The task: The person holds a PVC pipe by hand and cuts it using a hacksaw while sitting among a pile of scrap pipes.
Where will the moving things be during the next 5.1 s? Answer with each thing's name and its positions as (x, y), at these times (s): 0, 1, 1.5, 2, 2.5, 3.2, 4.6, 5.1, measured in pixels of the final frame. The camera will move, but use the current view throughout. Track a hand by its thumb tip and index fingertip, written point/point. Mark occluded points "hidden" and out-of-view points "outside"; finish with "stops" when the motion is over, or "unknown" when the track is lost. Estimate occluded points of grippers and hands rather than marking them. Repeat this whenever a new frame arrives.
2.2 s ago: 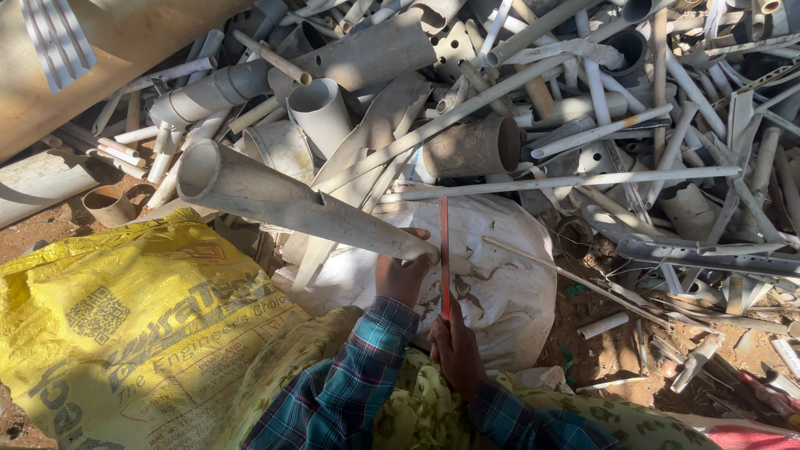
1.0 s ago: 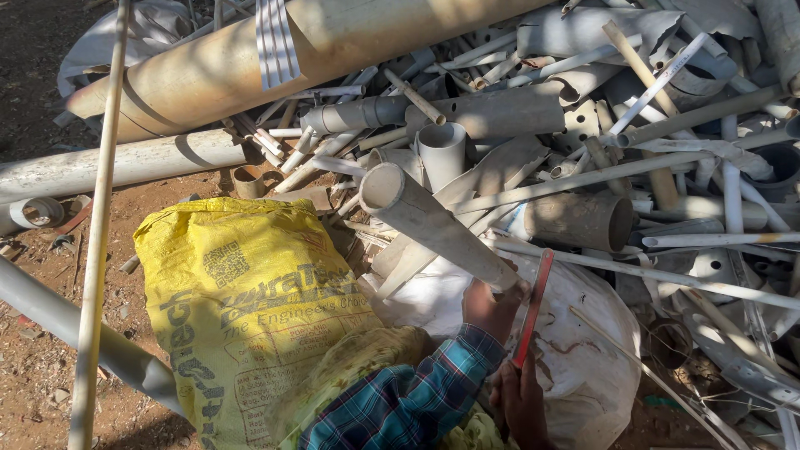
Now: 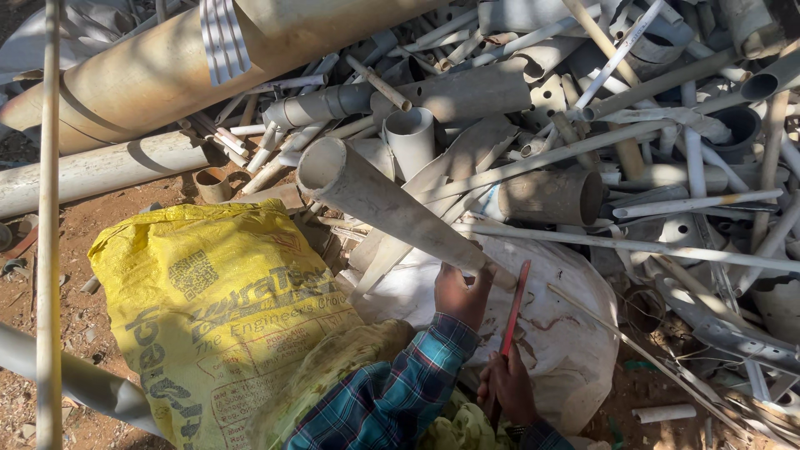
long grey PVC pipe: (394, 216) (392, 209) (388, 208) (411, 205) (406, 204) (356, 220) (363, 213) (400, 218)
red hacksaw: (512, 315) (508, 291) (516, 313) (515, 301) (504, 286) (507, 293) (517, 323) (510, 299)
right hand: (491, 349)/(495, 337) (490, 348)/(498, 321) (491, 347)/(491, 347) (491, 343)/(492, 338) (489, 347)/(497, 316) (489, 346)/(500, 318) (490, 350)/(500, 335) (488, 341)/(492, 325)

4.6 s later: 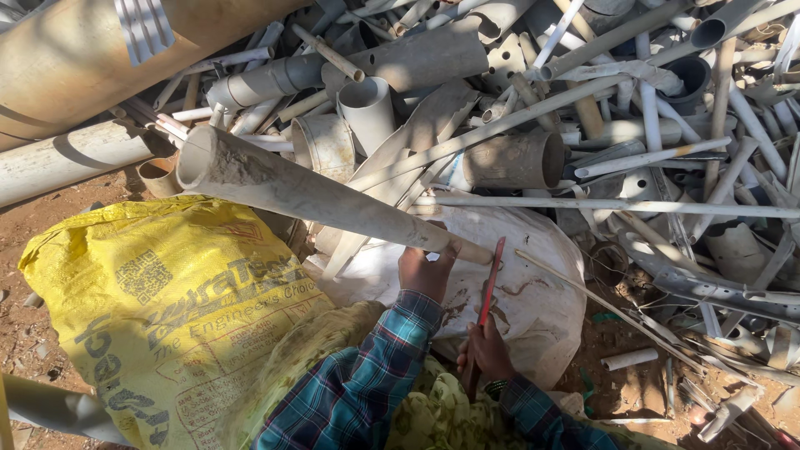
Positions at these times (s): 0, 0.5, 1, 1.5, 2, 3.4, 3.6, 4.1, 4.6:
long grey PVC pipe: (319, 200) (359, 201) (358, 189) (340, 196) (336, 195) (336, 162) (311, 177) (316, 155) (358, 186)
red hacksaw: (489, 294) (480, 271) (471, 259) (486, 267) (489, 288) (482, 266) (486, 267) (474, 264) (486, 284)
left hand: (459, 244)/(444, 229) (459, 246)/(443, 223) (460, 241)/(446, 224) (460, 243)/(448, 226) (459, 239)/(441, 219) (467, 247)/(456, 231) (472, 251)/(460, 234) (461, 245)/(450, 229) (467, 264)/(464, 238)

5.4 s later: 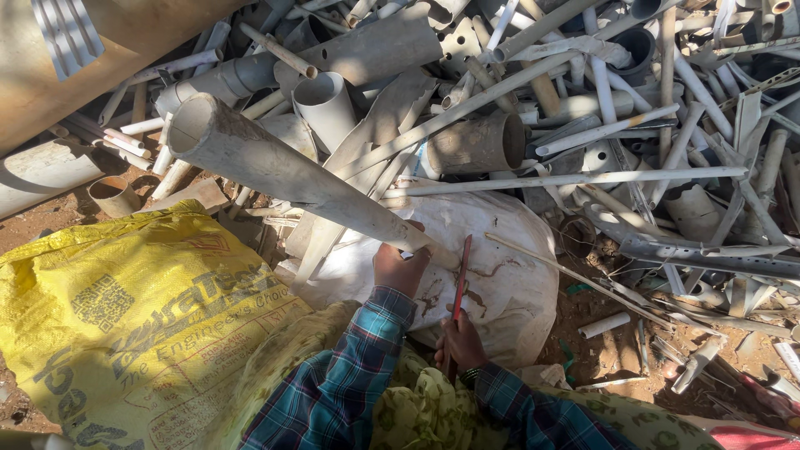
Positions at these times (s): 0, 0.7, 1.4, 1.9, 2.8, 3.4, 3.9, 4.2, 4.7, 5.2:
long grey PVC pipe: (302, 184) (271, 187) (285, 248) (288, 181) (317, 181) (353, 184) (278, 205) (226, 217) (258, 229) (301, 255)
red hacksaw: (460, 288) (451, 265) (433, 270) (440, 269) (465, 282) (461, 266) (445, 262) (428, 271) (432, 268) (444, 267)
left hand: (429, 248)/(419, 230) (418, 239)/(401, 223) (429, 241)/(411, 230) (421, 237)/(405, 231) (421, 242)/(403, 229) (437, 257)/(427, 230) (432, 247)/(418, 234) (403, 231)/(387, 223) (415, 255)/(413, 230) (424, 257)/(420, 232)
right hand: (440, 320)/(444, 303) (441, 319)/(446, 295) (434, 327)/(435, 301) (433, 320)/(437, 295) (441, 316)/(442, 307) (444, 318)/(446, 298) (435, 322)/(435, 302) (428, 326)/(427, 304) (432, 322)/(431, 296) (433, 315)/(432, 295)

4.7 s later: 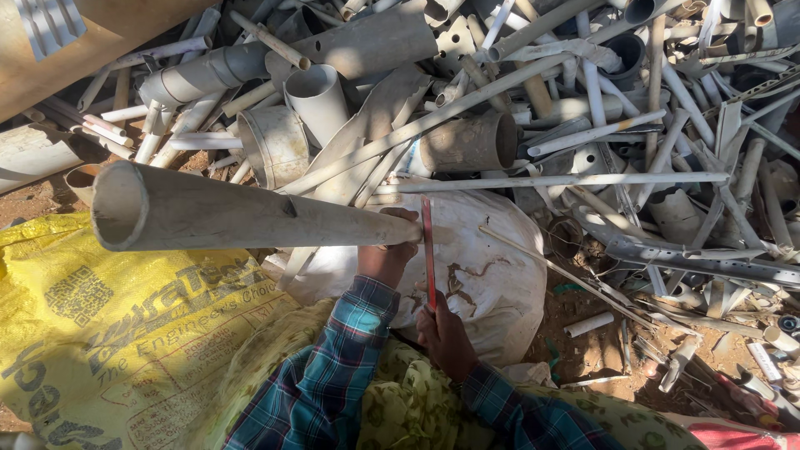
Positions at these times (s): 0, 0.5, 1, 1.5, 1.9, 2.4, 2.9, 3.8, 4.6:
long grey PVC pipe: (256, 219) (300, 245) (346, 171) (358, 176) (361, 175) (377, 174) (372, 167) (332, 173) (294, 161)
red hacksaw: (430, 260) (442, 260) (455, 276) (453, 262) (454, 261) (449, 248) (452, 255) (458, 272) (461, 280)
left hand: (414, 246)/(412, 222) (423, 249)/(419, 224) (428, 238)/(413, 221) (431, 243)/(418, 224) (432, 242)/(418, 224) (433, 244)/(420, 226) (432, 238)/(419, 220) (418, 228)/(400, 214) (429, 242)/(414, 219)
right hand: (429, 314)/(429, 288) (431, 307)/(430, 287) (436, 303)/(438, 297) (437, 304)/(438, 295) (434, 303)/(435, 291) (433, 301)/(435, 290) (433, 302)/(435, 301) (434, 307)/(437, 295) (438, 312)/(442, 300)

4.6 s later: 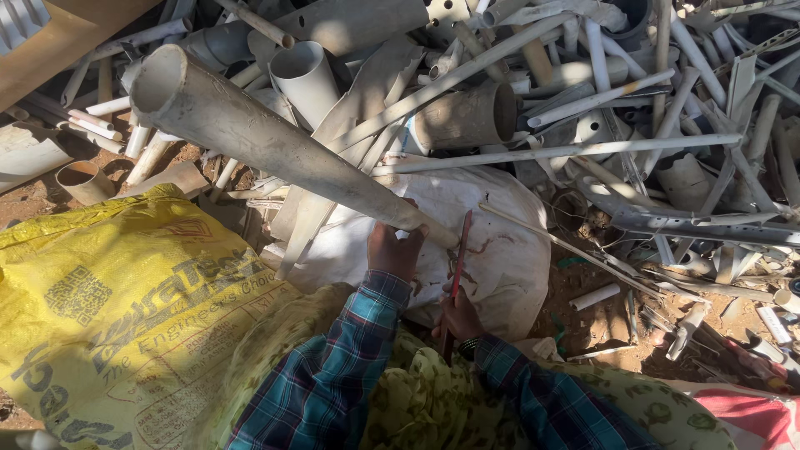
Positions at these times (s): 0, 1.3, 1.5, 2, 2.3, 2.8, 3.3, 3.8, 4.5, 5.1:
long grey PVC pipe: (281, 150) (287, 145) (272, 143) (294, 135) (286, 131) (288, 133) (304, 128) (290, 127) (279, 144) (281, 139)
red hacksaw: (459, 264) (449, 249) (455, 257) (457, 265) (454, 256) (457, 258) (442, 240) (440, 244) (437, 243) (461, 267)

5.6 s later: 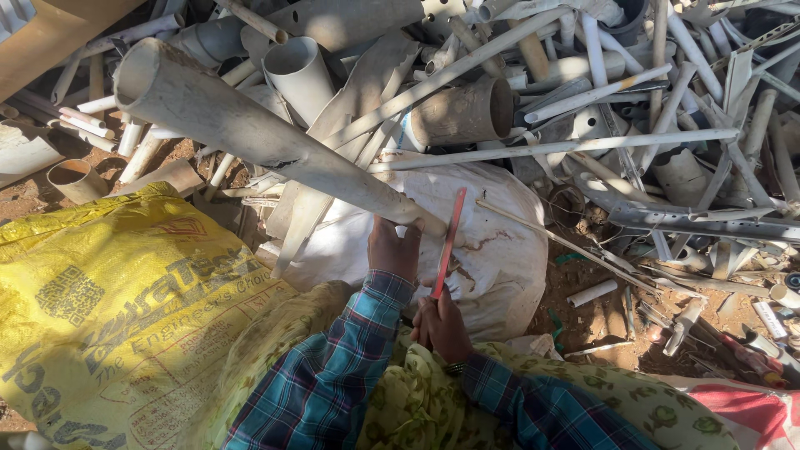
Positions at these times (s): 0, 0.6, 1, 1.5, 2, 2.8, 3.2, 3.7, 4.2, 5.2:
long grey PVC pipe: (278, 148) (258, 145) (268, 145) (280, 154) (285, 158) (293, 176) (275, 153) (277, 151) (270, 164) (294, 150)
red hacksaw: (448, 249) (446, 247) (447, 245) (463, 257) (444, 247) (452, 242) (432, 240) (441, 238) (456, 248) (438, 238)
left hand: (421, 218)/(403, 201) (414, 212)/(398, 201) (423, 215)/(407, 200) (430, 214)/(408, 207) (424, 215)/(408, 197) (436, 221)/(414, 214) (422, 212)/(408, 203) (422, 215)/(406, 205) (418, 210)/(398, 196) (420, 208)/(403, 197)

